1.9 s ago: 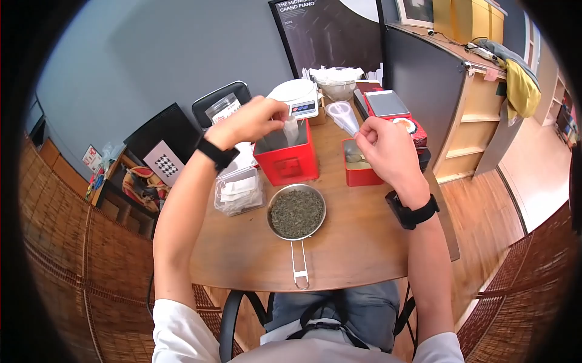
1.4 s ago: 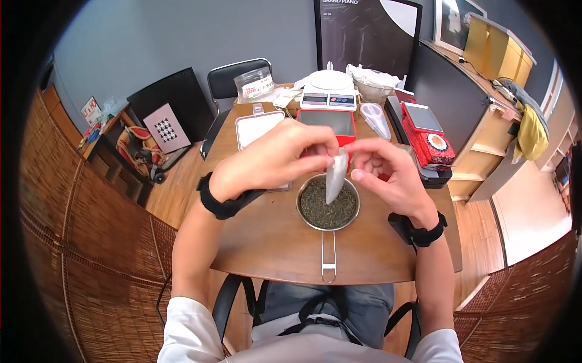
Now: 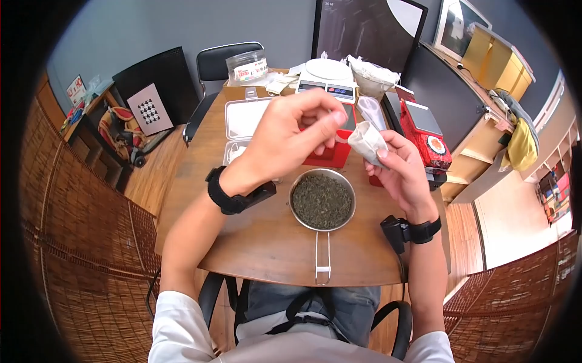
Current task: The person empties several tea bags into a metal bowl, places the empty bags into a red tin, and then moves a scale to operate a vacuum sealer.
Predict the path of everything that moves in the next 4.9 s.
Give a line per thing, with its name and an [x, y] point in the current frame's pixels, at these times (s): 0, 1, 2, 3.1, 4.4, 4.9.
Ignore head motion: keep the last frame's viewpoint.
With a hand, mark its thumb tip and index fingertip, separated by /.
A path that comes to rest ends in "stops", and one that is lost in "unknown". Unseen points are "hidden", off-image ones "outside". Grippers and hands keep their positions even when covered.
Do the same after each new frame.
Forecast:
white drawstring tea bag: [368, 144] [354, 177] [361, 172] [352, 175] [345, 178] [345, 179]
left hand: [343, 125]/[344, 129] [345, 156]/[345, 164] [326, 189]/[331, 178] [321, 176]/[324, 174] [336, 179]/[331, 175] [335, 179]/[331, 174]
right hand: [376, 156]/[368, 138] [357, 180]/[355, 161] [364, 174]/[362, 157] [355, 175]/[357, 163] [352, 175]/[353, 158] [350, 175]/[350, 162]

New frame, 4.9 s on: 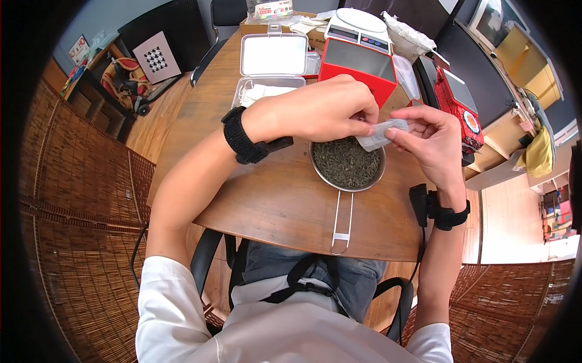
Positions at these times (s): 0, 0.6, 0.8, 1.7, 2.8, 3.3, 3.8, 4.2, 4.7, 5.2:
white drawstring tea bag: [381, 134] [379, 134] [378, 132] [383, 123] [377, 128] [377, 130] [378, 131] [367, 136] [379, 126] [382, 120]
left hand: [371, 133]/[364, 126] [370, 131]/[361, 124] [377, 121]/[365, 116] [372, 118]/[365, 114] [373, 113]/[369, 101] [374, 112]/[371, 102] [367, 108]/[366, 104] [377, 108]/[370, 98] [368, 131]/[350, 122] [355, 130]/[346, 127]
right hand: [389, 131]/[389, 116] [382, 125]/[390, 118] [380, 126]/[390, 117] [390, 120]/[394, 102] [393, 111]/[389, 108] [392, 112]/[388, 109] [390, 112]/[387, 110] [386, 117]/[381, 109] [394, 114]/[393, 108] [401, 111]/[399, 106]

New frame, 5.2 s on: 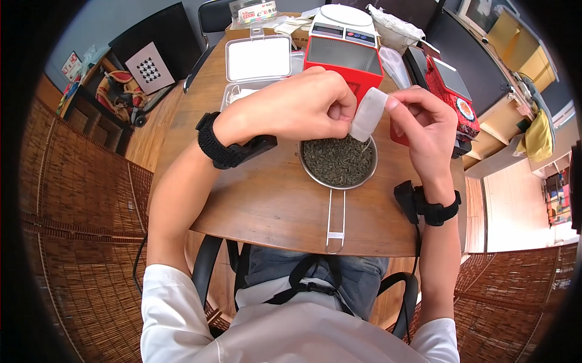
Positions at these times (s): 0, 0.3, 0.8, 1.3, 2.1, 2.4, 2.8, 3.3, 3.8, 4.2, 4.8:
white drawstring tea bag: [367, 114] [361, 119] [355, 134] [357, 121] [356, 129] [356, 124] [355, 123] [360, 119] [359, 100] [359, 99] [314, 78]
left hand: [341, 127]/[332, 125] [347, 129]/[338, 122] [355, 111]/[349, 104] [340, 134]/[331, 123] [356, 106]/[351, 101] [356, 102]/[349, 99] [352, 104]/[348, 101] [353, 101]/[350, 98] [351, 81]/[348, 78] [347, 90]/[344, 85] [296, 75]/[292, 76]
right hand: [387, 103]/[384, 99] [381, 106]/[380, 101] [373, 114]/[373, 112] [379, 109]/[378, 110] [379, 108]/[378, 108] [378, 109]/[378, 99] [379, 120]/[381, 94] [371, 124]/[373, 96] [363, 127]/[366, 120] [364, 122]/[365, 107] [368, 114]/[362, 117]

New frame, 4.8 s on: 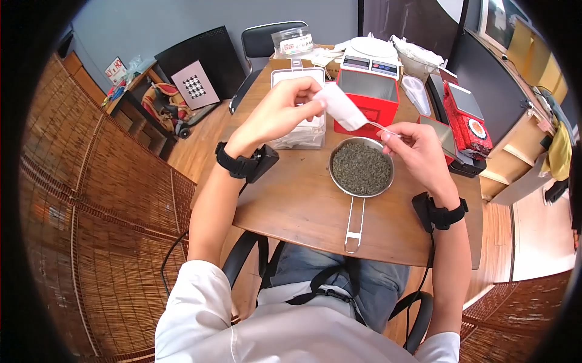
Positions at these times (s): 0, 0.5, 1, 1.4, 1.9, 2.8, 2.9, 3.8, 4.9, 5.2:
white drawstring tea bag: [342, 106] [290, 118] [307, 125] [303, 125] [297, 124] stops
white digital kitchen scale: [371, 56] [371, 56] [371, 56] [371, 56] [371, 56] [371, 56] [371, 56] [369, 54] [383, 42] [393, 22]
left hand: [325, 103]/[323, 104] [275, 106]/[264, 113] [297, 122]/[289, 125] [288, 132]/[287, 129] [285, 145]/[291, 126] [316, 49]/[325, 35] [305, 45]/[313, 32] [285, 40]/[291, 33] [293, 44]/[294, 38] [290, 44]/[291, 38]
right hand: [382, 134]/[379, 138] [385, 137]/[381, 139] [386, 137]/[383, 139] [391, 135]/[386, 137] [455, 103]/[444, 112] [436, 138]/[435, 137] [435, 135]/[434, 134] [383, 66]/[398, 69] [406, 45]/[402, 49] [422, 28]/[416, 33]

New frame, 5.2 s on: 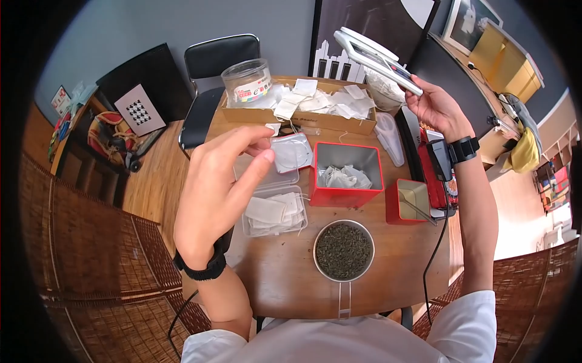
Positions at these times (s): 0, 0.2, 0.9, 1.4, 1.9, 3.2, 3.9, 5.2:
white digital kitchen scale: [376, 60] [378, 56] [303, 91] [241, 81] [236, 88] stops
left hand: [269, 155]/[265, 134] [270, 144]/[265, 126] [286, 117]/[298, 95] [208, 115]/[219, 85] [193, 120]/[204, 89] [191, 117]/[204, 89] [194, 118]/[207, 89] [200, 117]/[209, 90]
right hand: [412, 75]/[403, 80] [417, 74]/[407, 78] [365, 121]/[349, 130] [363, 92]/[364, 85] [330, 119]/[322, 99] [347, 111]/[331, 92] [360, 117]/[341, 107] [348, 106]/[350, 103]

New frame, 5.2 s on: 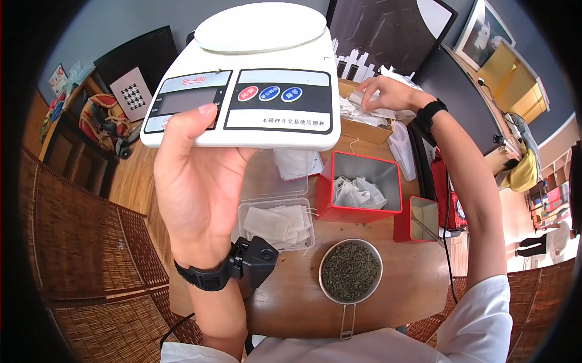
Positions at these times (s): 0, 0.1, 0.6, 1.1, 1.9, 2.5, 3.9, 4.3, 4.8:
white digital kitchen scale: [249, 74] [249, 75] [247, 75] [241, 74] [240, 75] [227, 76] stops
translucent plastic bag: hidden hidden [364, 99] [359, 101] [349, 109] [361, 82] [386, 68] [379, 89] [383, 73]
left hand: [199, 109]/[215, 73] [199, 110]/[215, 73] [199, 110]/[213, 74] [190, 109]/[209, 72] [192, 107]/[209, 71] [179, 108]/[204, 75] [176, 108]/[197, 75] [182, 106]/[200, 76] [181, 107]/[198, 78]
right hand: [365, 111]/[366, 108] [363, 118]/[365, 113] [361, 88]/[366, 91] [360, 92]/[359, 92] [356, 109]/[348, 103] [368, 65]/[362, 71] [402, 57]/[395, 58] [391, 78]/[388, 76] [392, 94]/[373, 86]

